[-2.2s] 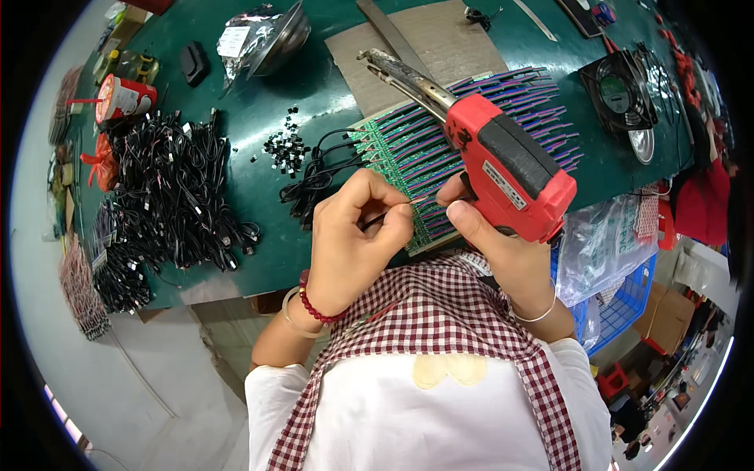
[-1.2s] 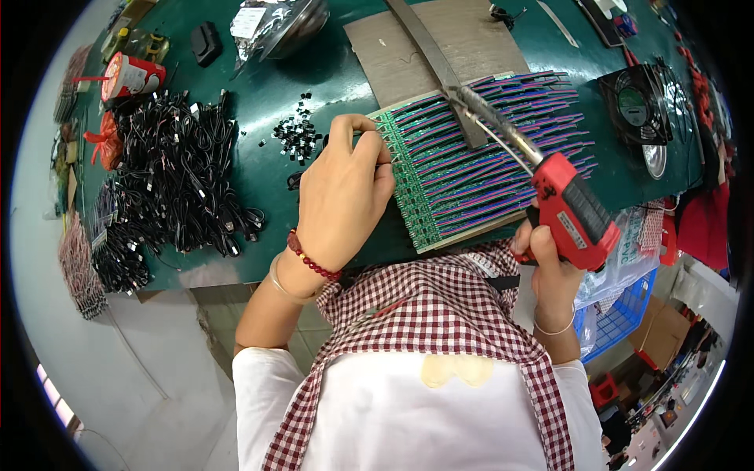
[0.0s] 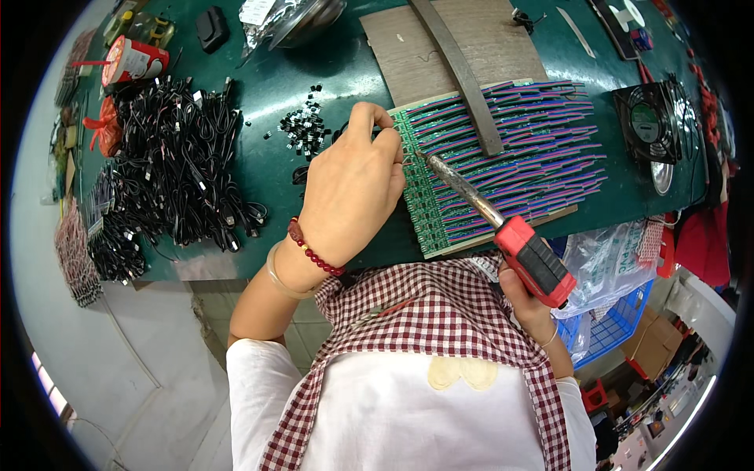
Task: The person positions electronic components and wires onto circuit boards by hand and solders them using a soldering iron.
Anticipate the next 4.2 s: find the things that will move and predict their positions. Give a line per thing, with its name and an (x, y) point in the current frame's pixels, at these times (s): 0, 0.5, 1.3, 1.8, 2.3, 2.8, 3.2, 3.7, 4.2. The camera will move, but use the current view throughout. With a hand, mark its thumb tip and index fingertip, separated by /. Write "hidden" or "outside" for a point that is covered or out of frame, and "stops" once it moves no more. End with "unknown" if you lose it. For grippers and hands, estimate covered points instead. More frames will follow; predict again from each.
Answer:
red soldering gun: (518, 239) (509, 243) (514, 243) (516, 245) (528, 241) (519, 247) (510, 252) (543, 243) (590, 220)
right hand: (496, 274)/(506, 252) (490, 273)/(506, 256) (494, 273)/(506, 252) (494, 273)/(511, 253) (500, 278)/(510, 255) (496, 279)/(509, 257) (490, 282)/(503, 260) (510, 276)/(519, 254) (564, 246)/(566, 220)

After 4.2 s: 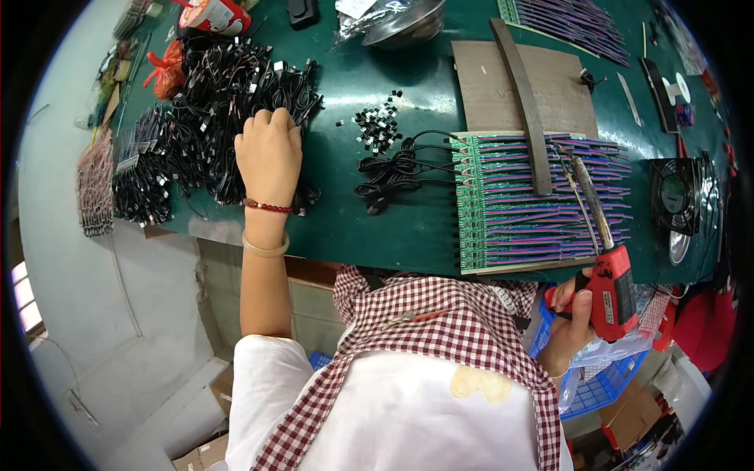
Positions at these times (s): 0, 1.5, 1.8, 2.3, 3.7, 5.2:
red soldering gun: (610, 271) (557, 202) (576, 218) (546, 287) (550, 294) (602, 279)
coiled black USB cable: hidden (460, 244) (377, 188) (368, 186) (366, 189) (381, 198)
left hand: (293, 127)/(284, 125) (473, 242)/(471, 237) (456, 206)/(458, 199) (453, 188)/(449, 184) (454, 187)/(448, 182) (319, 130)/(303, 127)
right hand: (584, 289)/(589, 267) (511, 245)/(515, 232) (534, 250)/(536, 237) (516, 313)/(525, 300) (517, 318)/(526, 306) (577, 298)/(579, 275)

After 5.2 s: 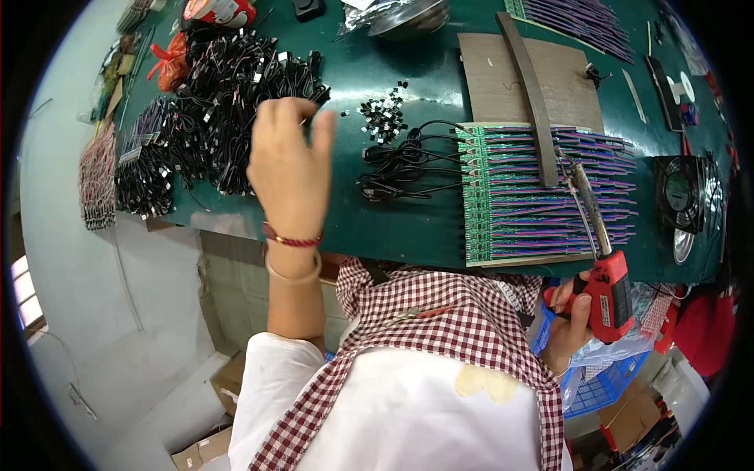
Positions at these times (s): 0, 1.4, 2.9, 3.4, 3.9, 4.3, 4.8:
red soldering gun: (608, 276) (573, 208) (566, 207) (577, 207) (585, 218) (559, 286) (542, 293)
coiled black USB cable: hidden (452, 246) (441, 239) (441, 238) (434, 207) (443, 196) (447, 196)
left hand: (324, 118)/(308, 114) (461, 257)/(474, 227) (484, 249)/(475, 242) (468, 237)/(466, 233) (458, 202)/(463, 195) (459, 192)/(458, 185) (458, 192)/(457, 186)
right hand: (582, 294)/(584, 270) (512, 244)/(525, 230) (508, 246)/(514, 232) (528, 239)/(530, 226) (540, 243)/(535, 242) (529, 314)/(532, 302) (517, 316)/(529, 305)

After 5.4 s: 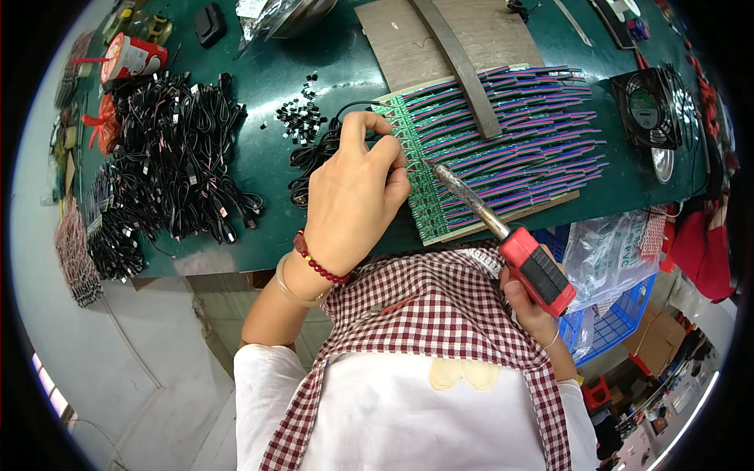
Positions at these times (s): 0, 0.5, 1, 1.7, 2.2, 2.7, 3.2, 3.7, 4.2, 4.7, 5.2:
red soldering gun: (523, 252) (520, 245) (549, 249) (525, 253) (552, 244) (586, 220) (593, 215) (600, 211) (531, 166) (526, 165) (515, 161)
coiled black USB cable: hidden hidden hidden hidden hidden hidden (192, 177) (200, 192) (414, 237) (402, 238) (408, 227)
right hand: (498, 283)/(510, 257) (498, 281)/(502, 274) (530, 287)/(518, 260) (503, 288)/(504, 282) (533, 284)/(523, 247) (575, 256)/(557, 218) unknown

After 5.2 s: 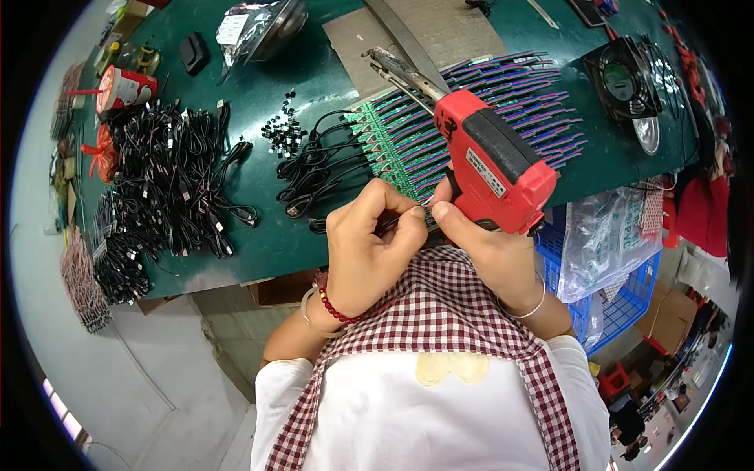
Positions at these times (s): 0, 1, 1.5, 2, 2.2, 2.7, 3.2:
red soldering gun: (481, 148) (536, 163) (515, 237) (516, 240) (508, 241) (517, 248) (506, 253)
coiled black USB cable: (386, 224) (366, 200) (368, 189) (370, 188) stops
left hand: (408, 212)/(403, 214) (379, 188)/(377, 182) (377, 181)/(372, 176) stops
right hand: (442, 209)/(444, 190) (500, 204)/(506, 171) (494, 274)/(497, 264) (494, 277)/(497, 265) (490, 276)/(494, 265) (494, 281)/(499, 269) (487, 283)/(500, 266)

